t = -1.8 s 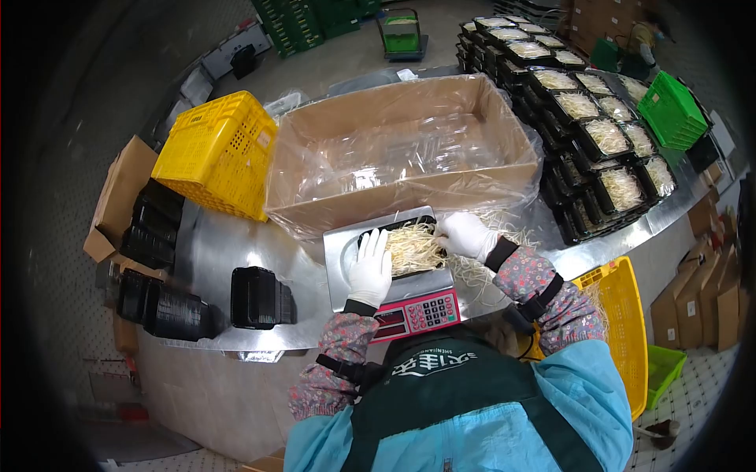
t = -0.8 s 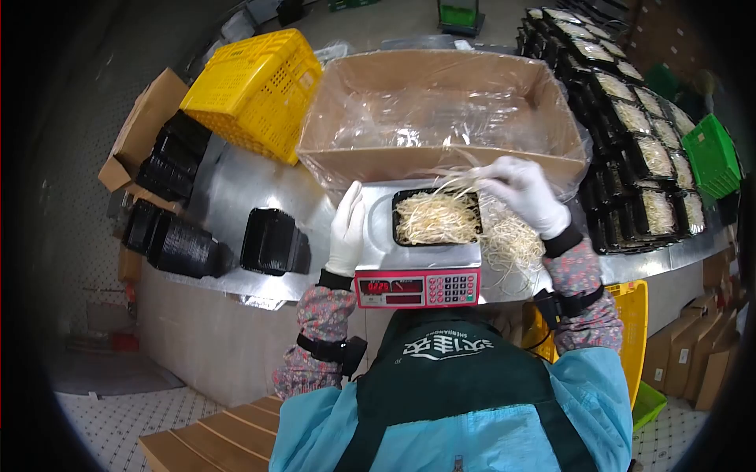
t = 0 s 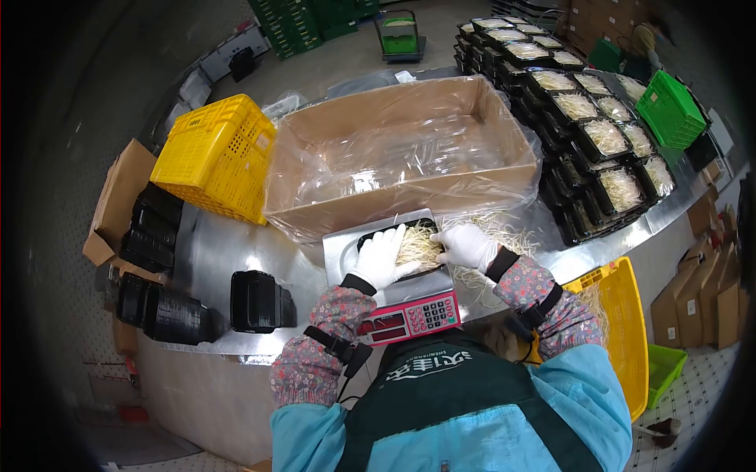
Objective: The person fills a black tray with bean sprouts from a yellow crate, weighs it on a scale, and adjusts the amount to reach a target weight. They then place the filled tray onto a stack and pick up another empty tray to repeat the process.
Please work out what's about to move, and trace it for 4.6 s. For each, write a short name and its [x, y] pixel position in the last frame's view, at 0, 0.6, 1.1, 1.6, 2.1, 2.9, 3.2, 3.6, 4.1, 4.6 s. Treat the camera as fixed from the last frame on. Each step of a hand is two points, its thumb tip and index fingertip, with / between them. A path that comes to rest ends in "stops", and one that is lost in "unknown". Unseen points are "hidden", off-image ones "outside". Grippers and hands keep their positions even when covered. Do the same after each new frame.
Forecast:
black plastic tray: [402, 250] [404, 250] [404, 250] [400, 254] [400, 251] [399, 247] [368, 274] [369, 274] [406, 241] [398, 245]
left hand: [417, 266]/[402, 226] [406, 257]/[398, 234] [407, 262]/[396, 224] [364, 274]/[347, 250] [405, 260]/[400, 232] [412, 263]/[402, 232] [384, 292]/[366, 254] [383, 293]/[366, 254] [423, 259]/[405, 218] [335, 257]/[325, 240]
right hand: [438, 262]/[435, 239] [444, 265]/[441, 251] [466, 222]/[466, 217] [412, 247]/[406, 237] [414, 250]/[409, 228] [391, 247]/[404, 225] [405, 210]/[406, 190] [472, 213]/[475, 198] [487, 251]/[491, 235] [494, 237]/[498, 236]

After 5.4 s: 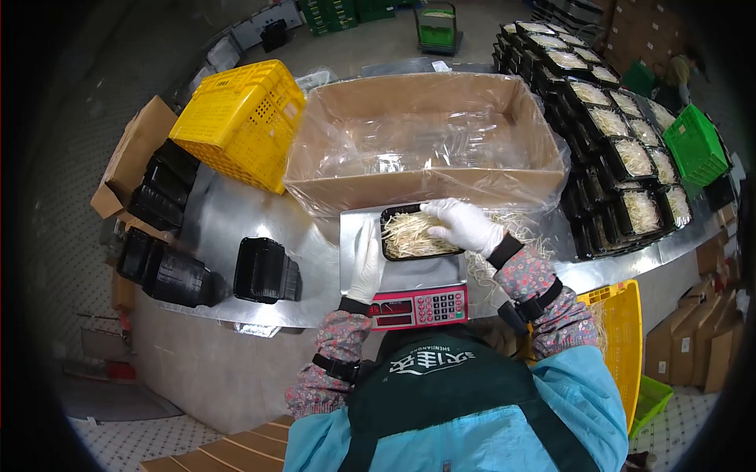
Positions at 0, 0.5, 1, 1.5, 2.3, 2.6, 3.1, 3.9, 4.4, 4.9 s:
clear plastic lid: hidden hidden hidden hidden hidden hidden hidden [433, 138] [412, 149] [451, 89]
left hand: [371, 241]/[364, 220] [386, 229]/[376, 205] [419, 234]/[413, 210] [437, 229]/[439, 209] [385, 239]/[378, 217] [433, 238]/[435, 210] [419, 227]/[411, 198] [338, 267]/[333, 252] [296, 319]/[293, 309] [322, 235]/[360, 228]
right hand: [431, 231]/[424, 208] [425, 239]/[424, 203] [429, 254]/[424, 214] [477, 233]/[479, 229] [452, 200]/[450, 189] [419, 225]/[437, 204] [462, 138]/[469, 124] [439, 149]/[442, 142] [421, 156]/[429, 149] [472, 97]/[465, 75]

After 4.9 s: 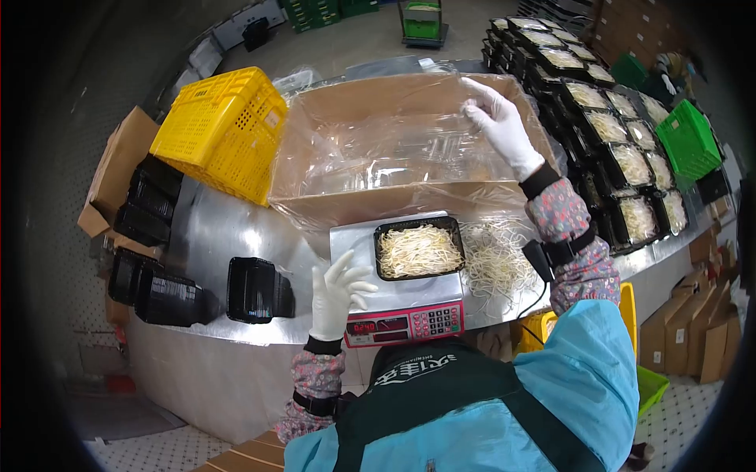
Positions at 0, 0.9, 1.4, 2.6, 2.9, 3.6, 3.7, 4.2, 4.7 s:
black plastic tray: [418, 248] [416, 248] [414, 249] [647, 210] stops
clear plastic lid: [446, 104] [418, 246] [416, 248] [651, 209] stops
black plastic tray: [246, 289] [246, 289] [246, 289] [246, 289] [246, 289] [246, 289] [246, 289] [243, 289] [317, 196]
left hand: [312, 268]/[351, 254] [376, 232]/[368, 223] [378, 240]/[376, 234] [529, 266]/[532, 245] [479, 252]/[485, 242] [379, 253]/[378, 239] [330, 264]/[320, 249] [259, 312]/[252, 309] [310, 234]/[309, 225]
right hand: [468, 111]/[461, 85] [444, 220]/[445, 212] [439, 221]/[445, 225] [657, 223]/[662, 231] [663, 220]/[673, 232] [645, 200]/[663, 188] [651, 194]/[670, 181] [447, 259]/[442, 231] [452, 309]/[464, 281]

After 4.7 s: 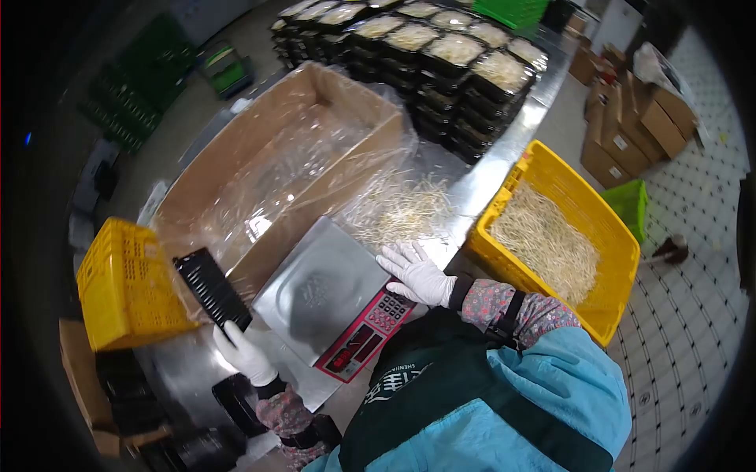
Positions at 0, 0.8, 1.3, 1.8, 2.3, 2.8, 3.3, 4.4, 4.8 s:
black plastic tray: [213, 289] [409, 195] stops
left hand: [227, 323]/[223, 317] [544, 236]/[555, 207] [533, 262]/[538, 254] [539, 269]/[549, 255] [548, 225]/[547, 214] [532, 196]/[523, 173] [531, 205]/[521, 193] [542, 246]/[541, 231] [545, 223]/[543, 202]
right hand: [390, 288]/[380, 258] [592, 278]/[602, 262] [558, 288]/[560, 269] [560, 288]/[563, 267] [576, 246]/[577, 235] [570, 231]/[576, 235] [567, 235]/[571, 240] [548, 251]/[550, 241] [563, 232]/[566, 228]

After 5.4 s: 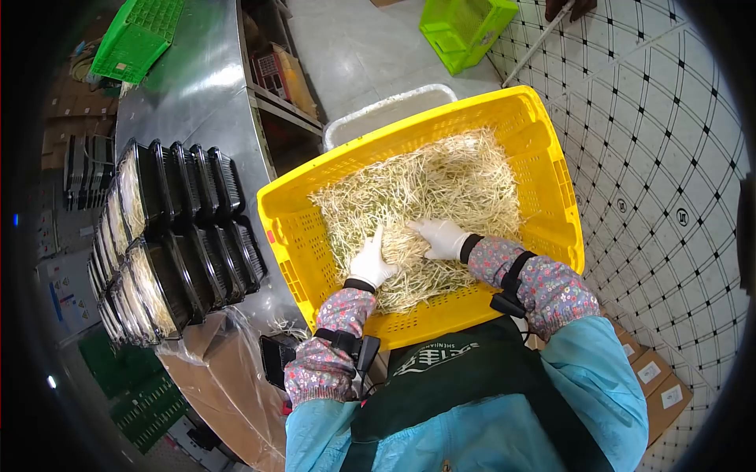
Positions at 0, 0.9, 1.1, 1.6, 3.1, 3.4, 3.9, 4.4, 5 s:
black plastic tray: [278, 360] [278, 360] [278, 360] [278, 360] [278, 360] [278, 360] [291, 372] [274, 431] [320, 452]
handful of bean sprouts: hidden hidden hidden hidden [375, 258] [384, 235] [393, 240] [306, 382] [321, 448]
left hand: [400, 269]/[380, 229] [372, 239]/[367, 224] [352, 244]/[347, 232] [392, 288]/[363, 232] [248, 387]/[235, 387] [278, 398]/[273, 403] [282, 399]/[280, 396] [291, 433]/[261, 446] [326, 463]/[313, 471]
right hand: [427, 253]/[408, 224] [467, 241]/[459, 206] [463, 220]/[464, 207] [420, 238]/[393, 198] [394, 277]/[382, 224] [397, 252]/[389, 208] [410, 254]/[401, 212] [329, 384]/[306, 367] [329, 449]/[321, 453]

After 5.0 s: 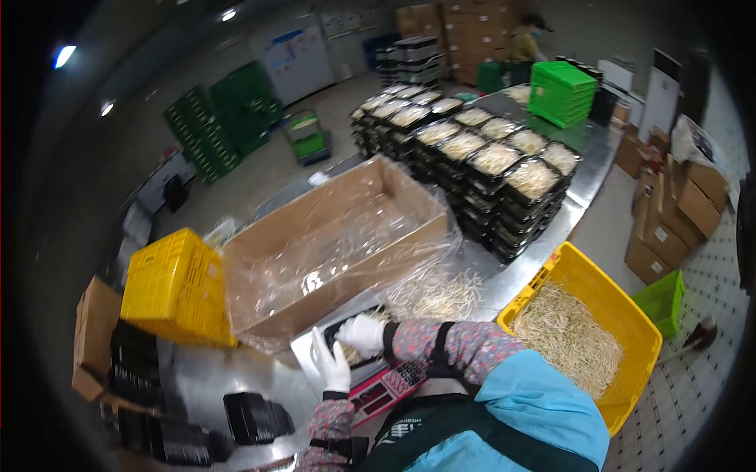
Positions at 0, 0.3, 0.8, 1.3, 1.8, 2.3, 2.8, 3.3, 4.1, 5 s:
black plastic tray: [358, 336] [355, 337] [354, 327] [355, 330] [354, 329] [354, 327] stops
handful of bean sprouts: [358, 337] [350, 341] [355, 327] [355, 331] [358, 327] [359, 324] [352, 331] [352, 330] [349, 325] [349, 325]
left hand: [336, 344]/[314, 329] [338, 344]/[326, 329] [346, 342]/[334, 328] [351, 343]/[326, 325] [369, 330]/[353, 311] [365, 329]/[341, 309] [335, 339]/[315, 328] [342, 331]/[336, 322] [442, 317]/[432, 283] [441, 314]/[436, 304]
right hand: [361, 347]/[347, 338] [361, 355]/[335, 331] [354, 355]/[335, 337] [380, 330]/[348, 314] [387, 320]/[369, 301] [368, 276]/[369, 274] [351, 317]/[340, 300] [340, 326]/[339, 319] [458, 310]/[445, 280] [448, 301]/[442, 278]

